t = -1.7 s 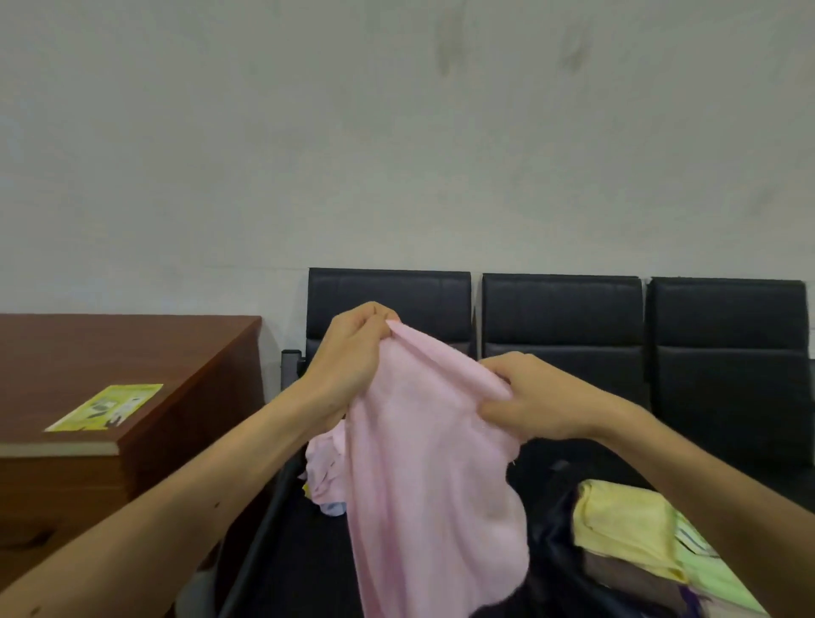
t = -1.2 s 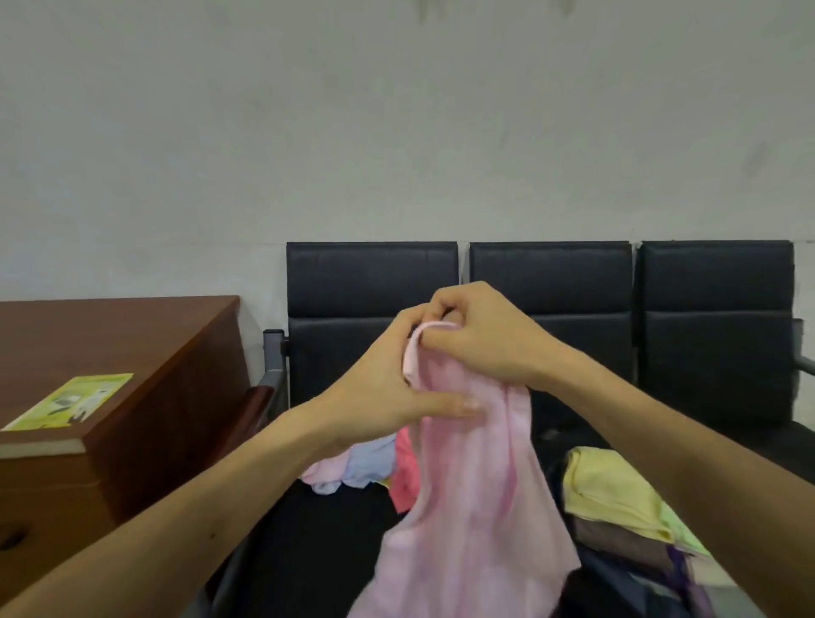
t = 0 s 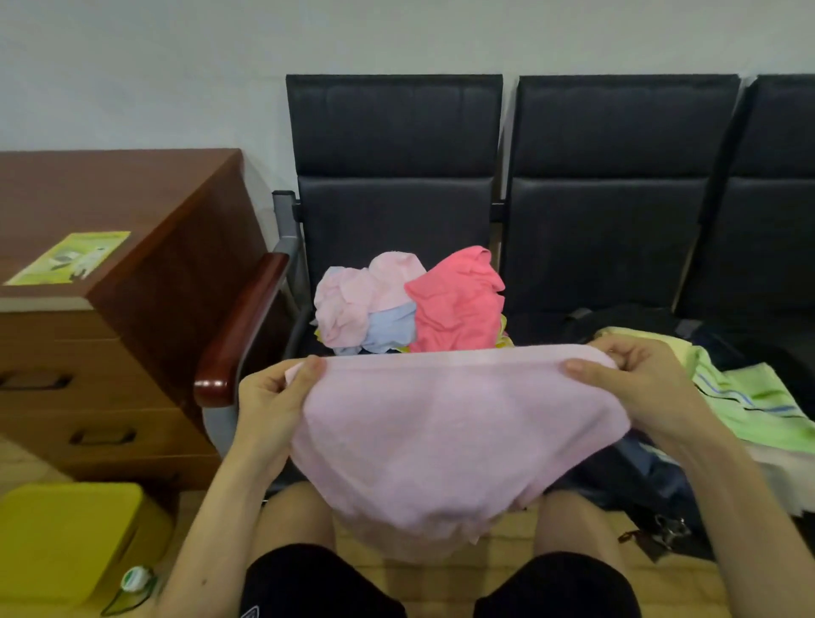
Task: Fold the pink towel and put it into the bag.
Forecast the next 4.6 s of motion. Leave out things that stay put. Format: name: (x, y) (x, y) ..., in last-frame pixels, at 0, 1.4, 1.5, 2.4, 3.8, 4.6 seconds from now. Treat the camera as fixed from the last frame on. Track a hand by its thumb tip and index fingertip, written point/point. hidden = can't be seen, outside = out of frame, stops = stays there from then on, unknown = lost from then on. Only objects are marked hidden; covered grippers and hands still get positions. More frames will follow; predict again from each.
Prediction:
light pink towel: (446, 433) (438, 504) (440, 503) (436, 437) (431, 460) (478, 453)
left hand: (319, 359)/(331, 365) (470, 479)/(462, 421) (456, 458)/(459, 418) (378, 375)/(397, 370) (418, 351)/(432, 352) (407, 441)/(460, 468)
right hand: (562, 365)/(570, 368) (456, 426)/(449, 422) (459, 428)/(450, 425) (501, 357)/(485, 379) (444, 508)/(438, 523) (551, 357)/(529, 349)

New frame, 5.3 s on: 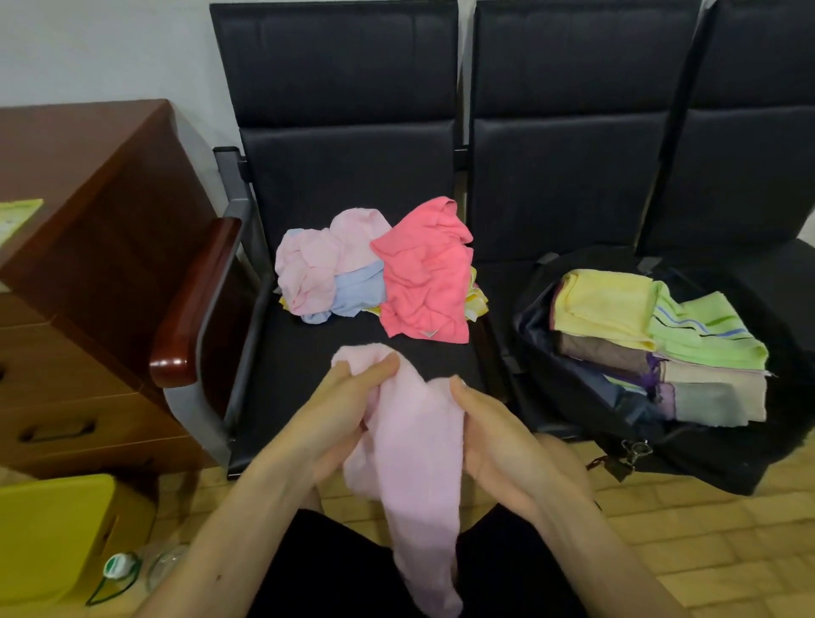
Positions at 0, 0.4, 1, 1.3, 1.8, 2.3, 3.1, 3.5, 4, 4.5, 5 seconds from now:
light pink towel: (414, 459) (412, 424) (423, 409) (414, 412) (423, 410) (423, 407) (431, 410) (388, 446) (396, 460) (426, 431) (426, 432)
left hand: (393, 354)/(389, 362) (412, 379)/(412, 395) (358, 338)/(335, 325) (366, 335)/(371, 320) (374, 368)/(368, 322) (369, 350)/(367, 334) (387, 313)/(394, 315) (327, 300)/(322, 305) (311, 324)/(299, 324) (340, 361)/(388, 374) (370, 379)/(348, 336)
right hand: (447, 383)/(412, 395) (422, 373)/(406, 388) (481, 316)/(470, 335) (490, 318)/(483, 319) (493, 346)/(489, 312) (499, 334)/(496, 331) (474, 372)/(471, 347) (461, 405)/(420, 402) (415, 430)/(400, 420) (468, 372)/(436, 363) (462, 390)/(488, 368)

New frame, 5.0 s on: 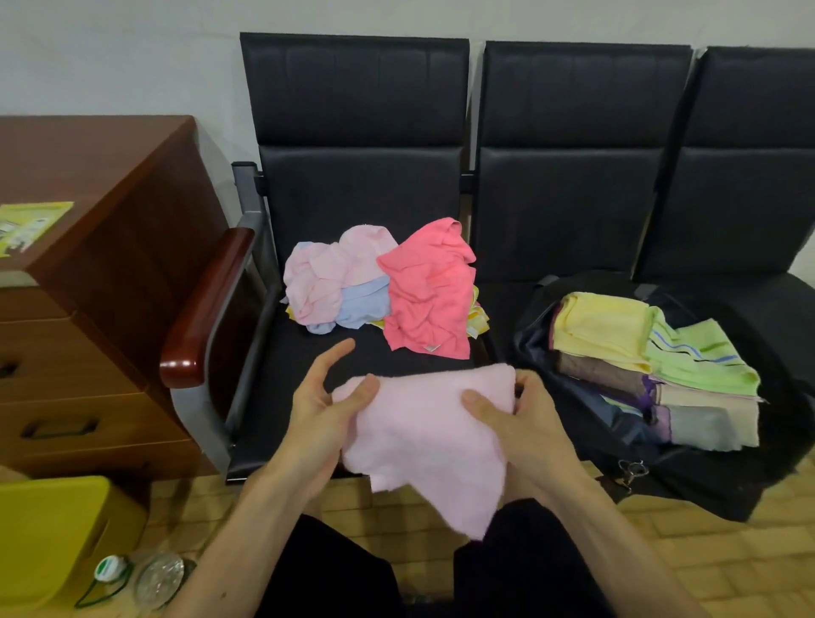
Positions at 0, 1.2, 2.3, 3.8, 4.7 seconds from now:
light pink towel: (430, 436) (422, 391) (486, 400) (610, 330) (598, 329)
left hand: (380, 383)/(360, 341) (366, 345)/(356, 307) (424, 289)/(442, 306) (572, 308)/(569, 304) (420, 336)/(424, 338)
right hand: (467, 397)/(492, 378) (484, 342)/(484, 316) (513, 381)/(502, 350) (642, 330)/(660, 322) (444, 339)/(441, 340)

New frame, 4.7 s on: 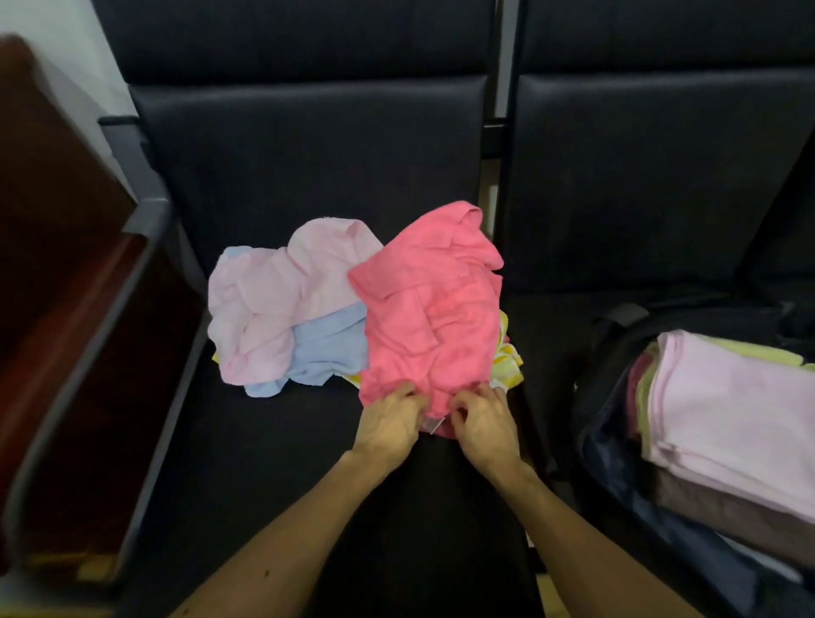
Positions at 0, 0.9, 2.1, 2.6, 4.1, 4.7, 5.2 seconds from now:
coral pink towel: (430, 316) (468, 568) hidden hidden outside outside outside

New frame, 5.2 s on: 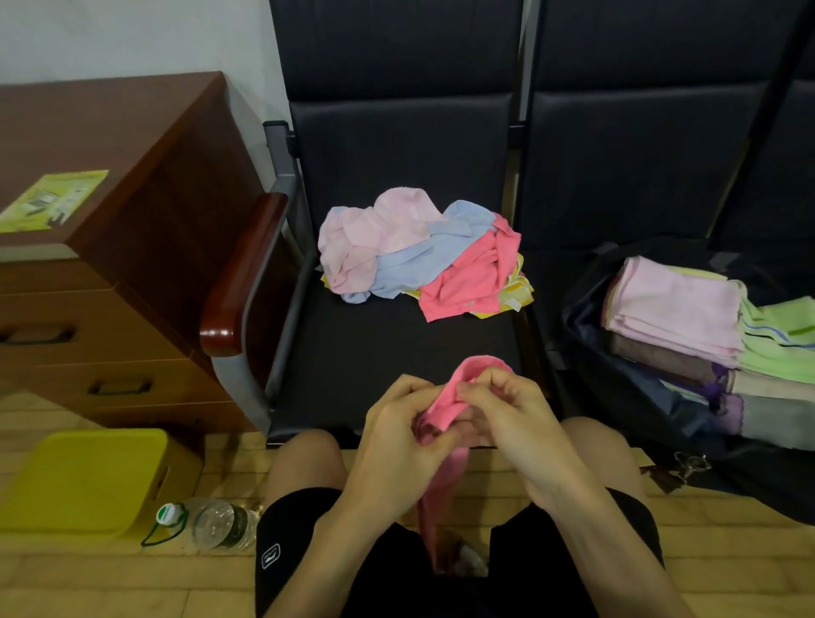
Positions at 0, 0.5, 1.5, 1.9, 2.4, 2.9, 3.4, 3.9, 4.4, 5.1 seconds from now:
coral pink towel: (448, 433) (437, 414) (460, 412) (431, 387) (443, 433) (479, 407) (444, 463) (433, 408) (426, 407) (421, 390)
left hand: (468, 422)/(469, 408) (415, 341)/(426, 363) (411, 284)/(425, 323) (402, 270)/(430, 271) (337, 297)/(350, 323) (396, 378)/(469, 428) (419, 357)/(436, 363) (403, 346)/(414, 340) (376, 328)/(373, 324) (358, 303)/(349, 270)
right hand: (455, 385)/(456, 409) (475, 398)/(495, 358) (485, 327)/(455, 338) (424, 461)/(424, 438) (477, 387)/(427, 381) (548, 281)/(518, 281) (485, 408)/(444, 396) (463, 389)/(458, 351) (461, 327)/(496, 299) (497, 321)/(500, 288)

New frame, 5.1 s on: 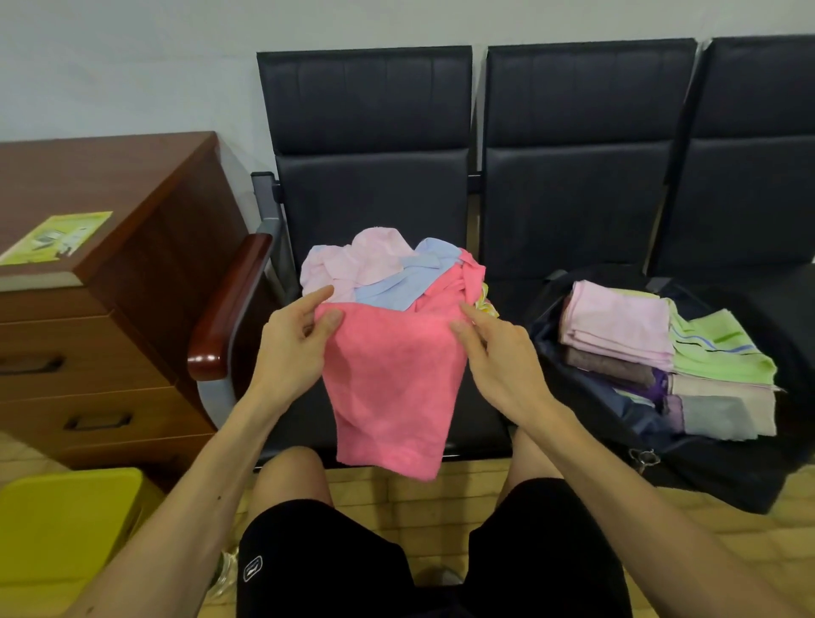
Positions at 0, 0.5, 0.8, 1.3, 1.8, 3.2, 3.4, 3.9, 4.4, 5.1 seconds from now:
coral pink towel: (393, 385) (394, 379) (405, 391) (415, 385) (396, 424) (415, 341) (414, 341) (431, 349) (469, 354) (606, 364)
left hand: (338, 311)/(330, 286) (343, 314)/(342, 294) (343, 320)/(343, 309) (364, 301)/(366, 310) (333, 275)/(342, 279) (370, 306)/(363, 265) (375, 305)/(363, 268) (378, 317)/(385, 298) (443, 270)/(436, 261) (587, 343)/(587, 348)
right hand: (454, 320)/(456, 296) (458, 322)/(464, 308) (468, 327)/(470, 319) (489, 324)/(490, 314) (455, 443)/(411, 412) (447, 324)/(456, 269) (454, 318)/(462, 263) (476, 315)/(480, 295) (489, 383)/(482, 351) (651, 313)/(635, 331)

